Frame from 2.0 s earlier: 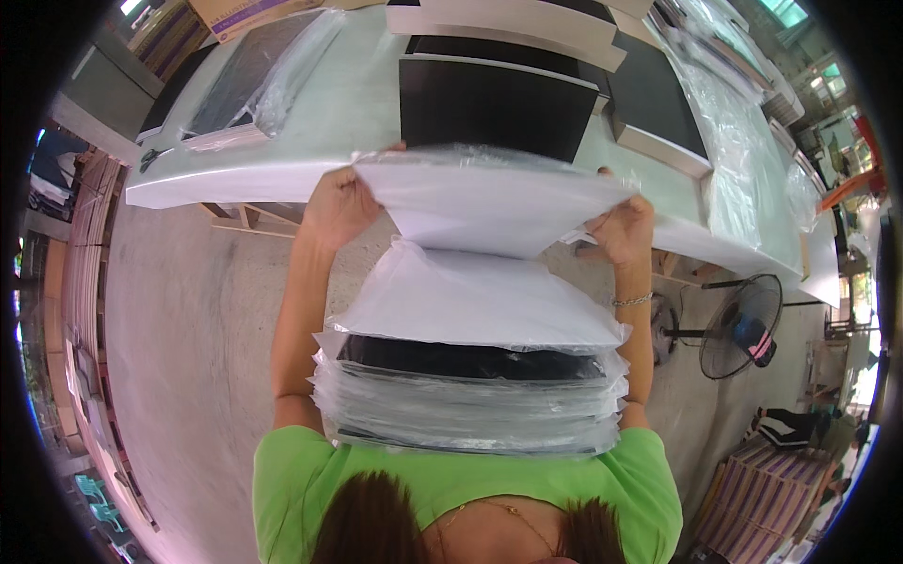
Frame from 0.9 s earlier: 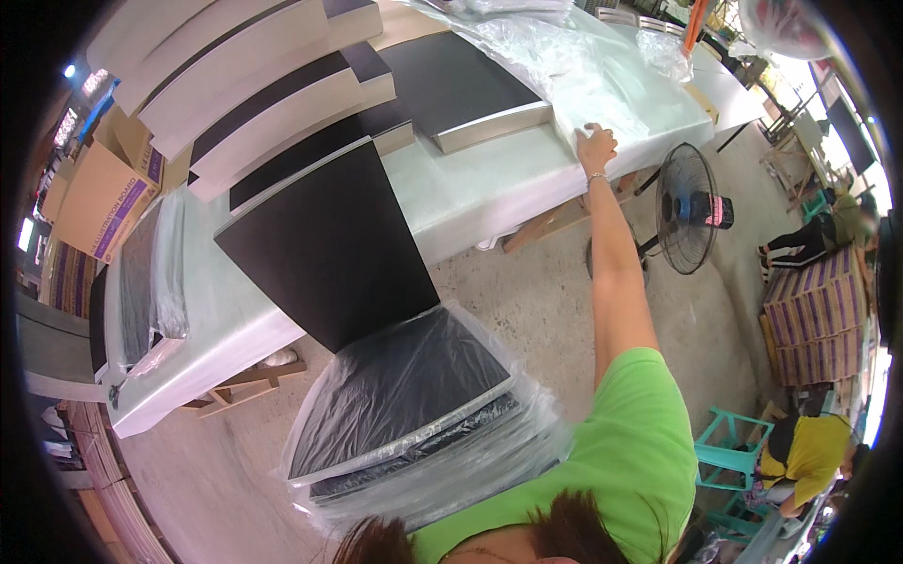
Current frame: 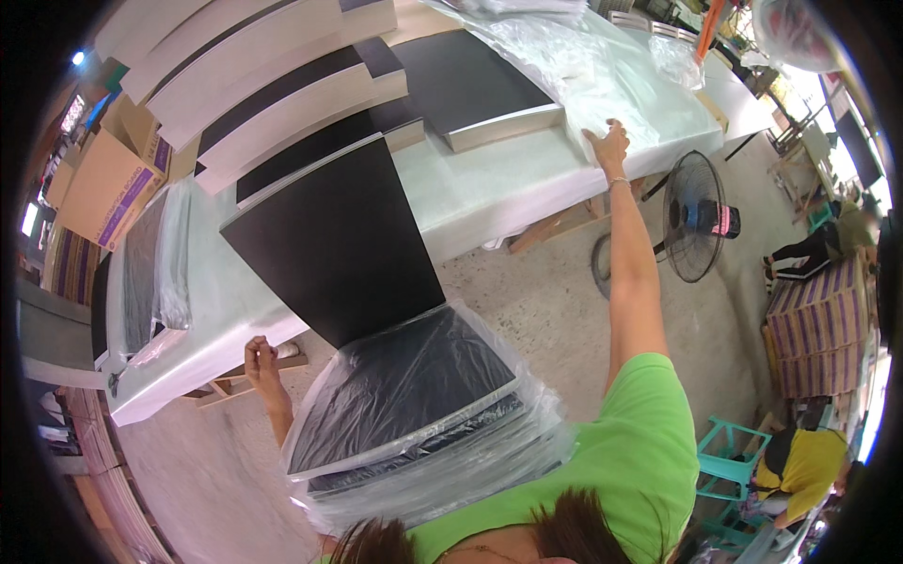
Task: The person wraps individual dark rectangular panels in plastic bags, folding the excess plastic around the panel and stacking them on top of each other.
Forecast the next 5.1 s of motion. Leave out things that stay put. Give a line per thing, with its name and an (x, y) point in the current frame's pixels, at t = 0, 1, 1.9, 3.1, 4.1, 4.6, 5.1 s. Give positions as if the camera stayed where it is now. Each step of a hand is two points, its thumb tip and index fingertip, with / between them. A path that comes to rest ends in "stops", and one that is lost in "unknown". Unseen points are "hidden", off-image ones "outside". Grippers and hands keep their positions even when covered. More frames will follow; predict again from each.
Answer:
bunch of clear plastic bags: hidden (596, 108) (428, 255) (353, 239) (358, 283) (363, 269) (346, 318)
left hand: (264, 342)/(267, 340) (369, 291)/(380, 282) (359, 279)/(356, 253) (310, 286)/(299, 268) (327, 271)/(324, 249) (325, 298)/(326, 299) (365, 307)/(368, 305)
right hand: (602, 125)/(605, 126) (597, 108)/(603, 94) (399, 266)/(383, 199) (436, 174)/(413, 169) (380, 167)/(382, 176) (390, 185)/(399, 173) (367, 316)/(365, 287)

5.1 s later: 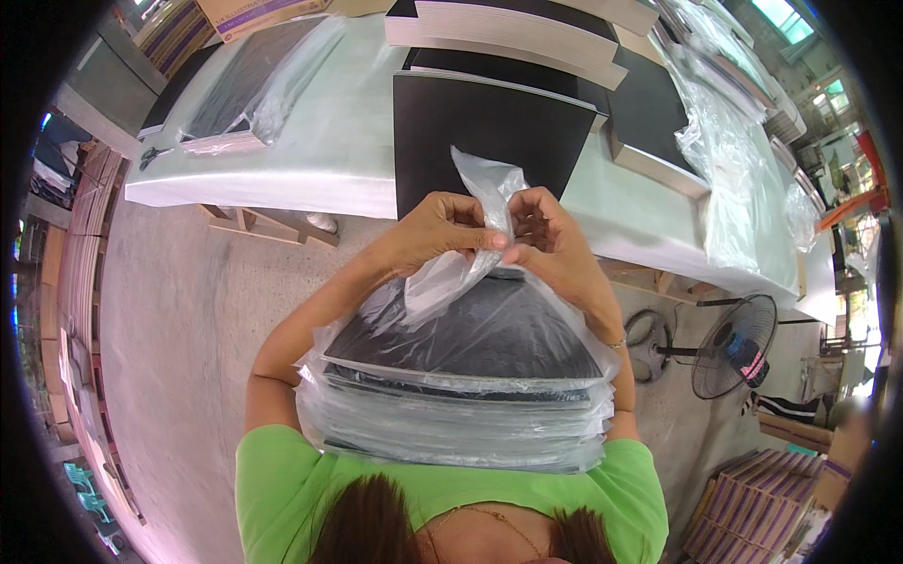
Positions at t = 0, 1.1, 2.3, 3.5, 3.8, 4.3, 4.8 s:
bunch of clear plastic bags: (473, 233) (480, 235) (465, 246) (675, 297) (560, 254) (545, 277) (546, 278)
clear plastic bag: hidden hidden hidden (470, 245) (466, 242) (449, 230) (497, 255)
left hand: (501, 236)/(494, 235) (467, 205)/(483, 225) (485, 248)/(469, 247) (423, 208)/(422, 215) (486, 235)/(477, 238) (477, 234)/(474, 234) (504, 239)/(509, 217)
right hand: (500, 245)/(510, 218) (513, 229)/(522, 215) (497, 250)/(499, 219) (730, 283)/(724, 264) (547, 244)/(541, 213) (534, 245)/(535, 231) (532, 223)/(533, 215)

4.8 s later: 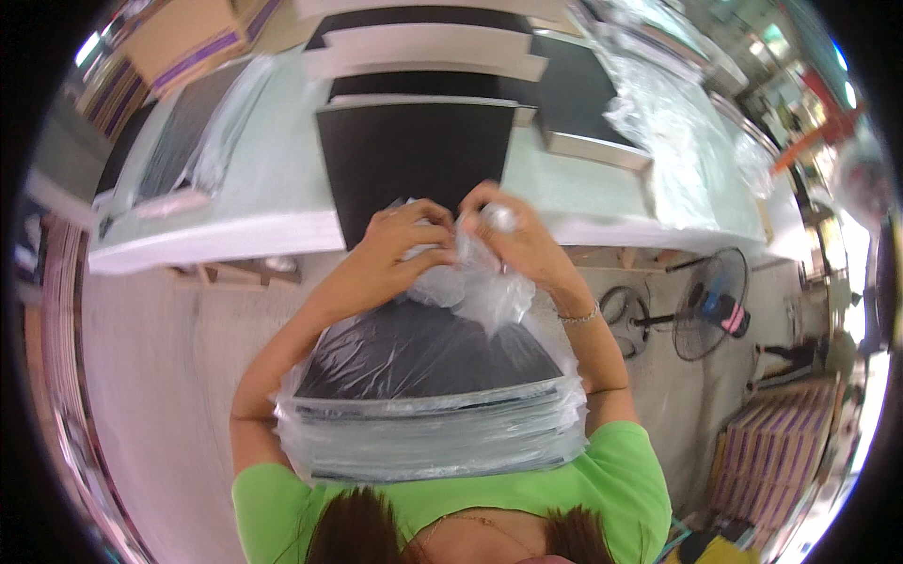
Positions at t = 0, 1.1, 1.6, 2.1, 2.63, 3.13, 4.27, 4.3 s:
black and white panel: (418, 169) (418, 169) (418, 169) (418, 169) (421, 196) (408, 232) (430, 350) (430, 350)
bunch of clear plastic bags: (497, 282) (561, 318) (567, 312) (578, 291) (515, 223) (540, 239) (565, 224) (569, 213)
clear plastic bag: (444, 268) (420, 298) (447, 285) (422, 264) (411, 130) (401, 183) (431, 352) (431, 352)
left hand: (448, 251)/(450, 228) (310, 271)/(355, 247) (313, 276)/(344, 242) (320, 262)/(360, 219) (310, 157)/(330, 103) (286, 214)/(293, 156) (387, 225)/(394, 221) (404, 225)/(412, 219)
right hand: (474, 231)/(475, 223) (572, 251)/(518, 225) (585, 229)/(530, 199) (586, 244)/(552, 200) (542, 135)/(544, 111) (564, 169)/(560, 137) (639, 184)/(589, 170) (646, 177)/(592, 160)

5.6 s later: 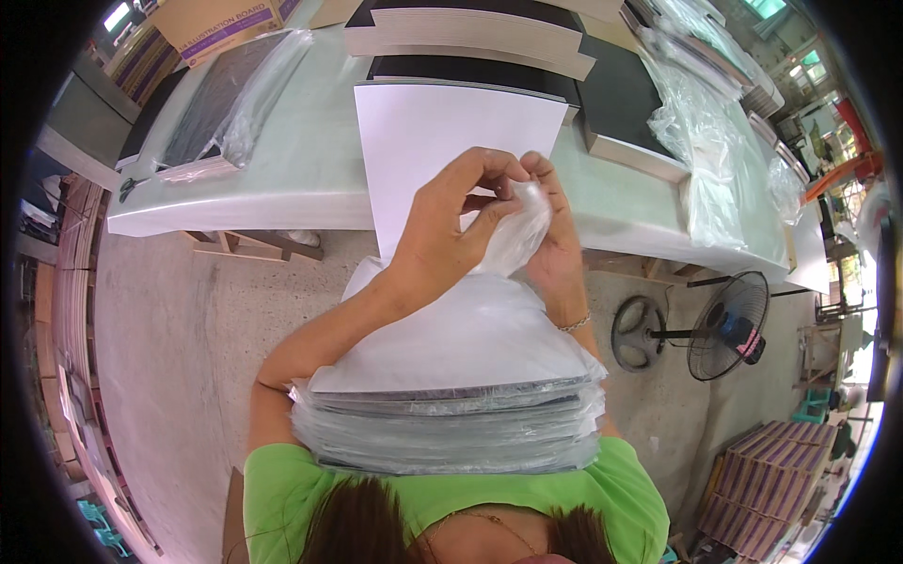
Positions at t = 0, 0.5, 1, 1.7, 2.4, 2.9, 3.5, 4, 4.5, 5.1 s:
bunch of clear plastic bags: (511, 233) (513, 218) (502, 236) (512, 222) (526, 201) (500, 209) (480, 225) (535, 209) (687, 303) (526, 246)
clear plastic bag: hidden hidden hidden hidden hidden hidden hidden (490, 204) (448, 226) (375, 201)
left hand: (512, 214)/(513, 179) (518, 304)/(515, 251) (494, 238)/(481, 205) (457, 215)/(452, 187) (500, 251)/(508, 229) (484, 198)/(485, 190) (492, 199)/(484, 201) (482, 201)/(487, 194) (389, 184)/(400, 192) (471, 234)/(465, 228)
right hand: (545, 181)/(532, 164) (556, 185)/(568, 180) (545, 191)/(560, 179) (523, 209)/(547, 171) (533, 195)/(548, 169) (519, 200)/(526, 175) (494, 211)/(510, 186) (596, 196)/(591, 181) (731, 323)/(737, 316) (486, 240)/(485, 208)

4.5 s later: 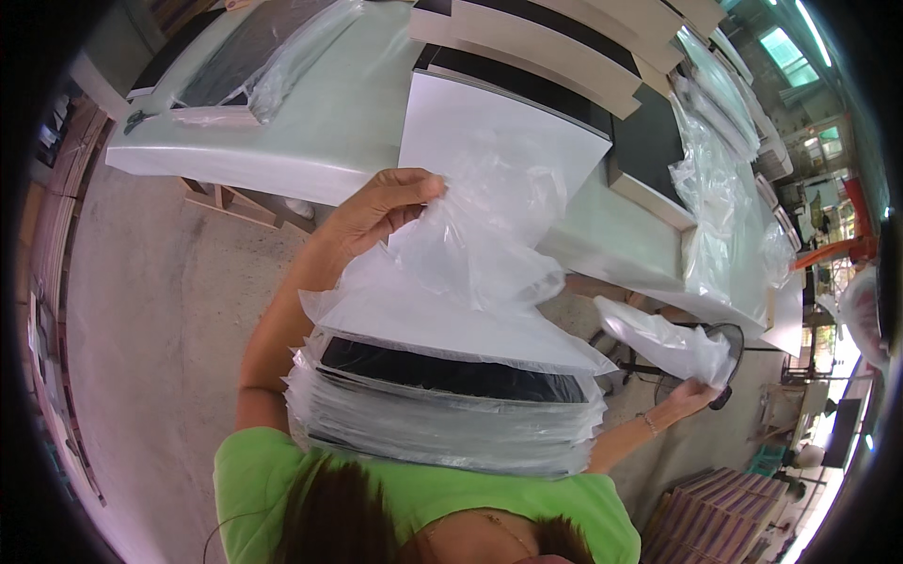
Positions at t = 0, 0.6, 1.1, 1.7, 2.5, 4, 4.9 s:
bunch of clear plastic bags: (670, 343) (558, 268) (551, 268) (540, 264) (542, 259) (556, 285) (566, 280)
clear plastic bag: (483, 233) (421, 193) (441, 196) (442, 215) (446, 235) (445, 245) (457, 262)
left hand: (435, 178)/(440, 187) (511, 246)/(501, 238) (504, 229)/(503, 238) (503, 227)/(506, 254) (505, 257)/(498, 256) (518, 269)/(504, 268) (510, 262)/(510, 265)
right hand: (707, 369)/(714, 363) (519, 254)/(530, 225) (521, 245)/(520, 239) (523, 249)/(521, 231) (513, 241)/(526, 229) (516, 268)/(517, 261) (523, 274)/(535, 266)

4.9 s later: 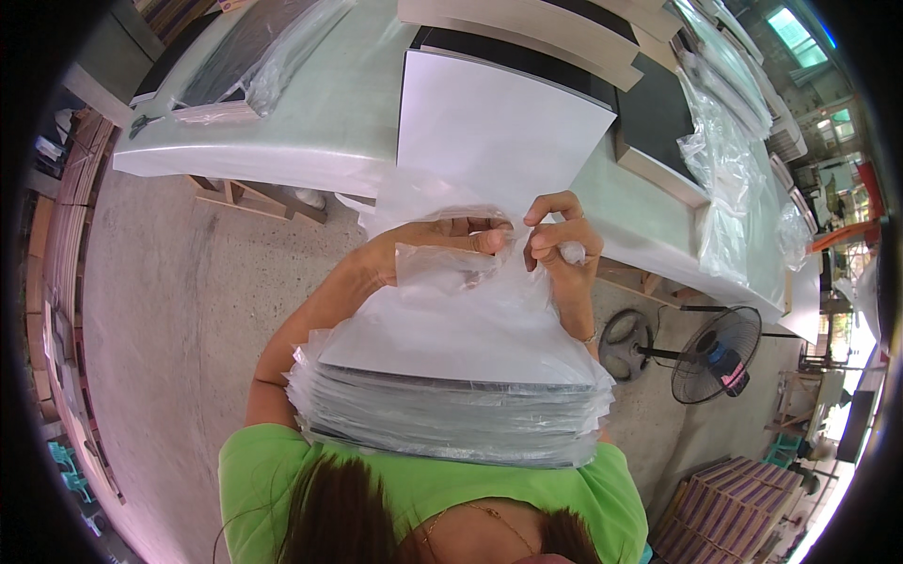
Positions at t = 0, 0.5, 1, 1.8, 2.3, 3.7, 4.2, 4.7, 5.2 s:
bunch of clear plastic bags: (567, 255) (548, 260) (554, 259) (536, 256) (549, 253) (563, 227) (548, 216) (547, 221) (552, 243)
clear plastic bag: (451, 240) (446, 241) (455, 236) (463, 239) (467, 242) (502, 240) (482, 218) (484, 223) (479, 234)
left hand: (505, 236)/(508, 241) (507, 236)/(514, 251) (509, 232)/(520, 253) (505, 221)/(515, 244) (514, 225)/(514, 247) (521, 209)/(500, 207) (477, 219)/(472, 220) (488, 233)/(479, 231) (485, 220)/(466, 222)
right hand: (522, 250)/(533, 241) (511, 246)/(510, 236) (513, 255)/(519, 249) (519, 246)/(517, 229) (520, 243)/(525, 235) (532, 215)/(540, 206) (511, 204)/(527, 193) (512, 210)/(527, 198) (505, 239)/(511, 228)

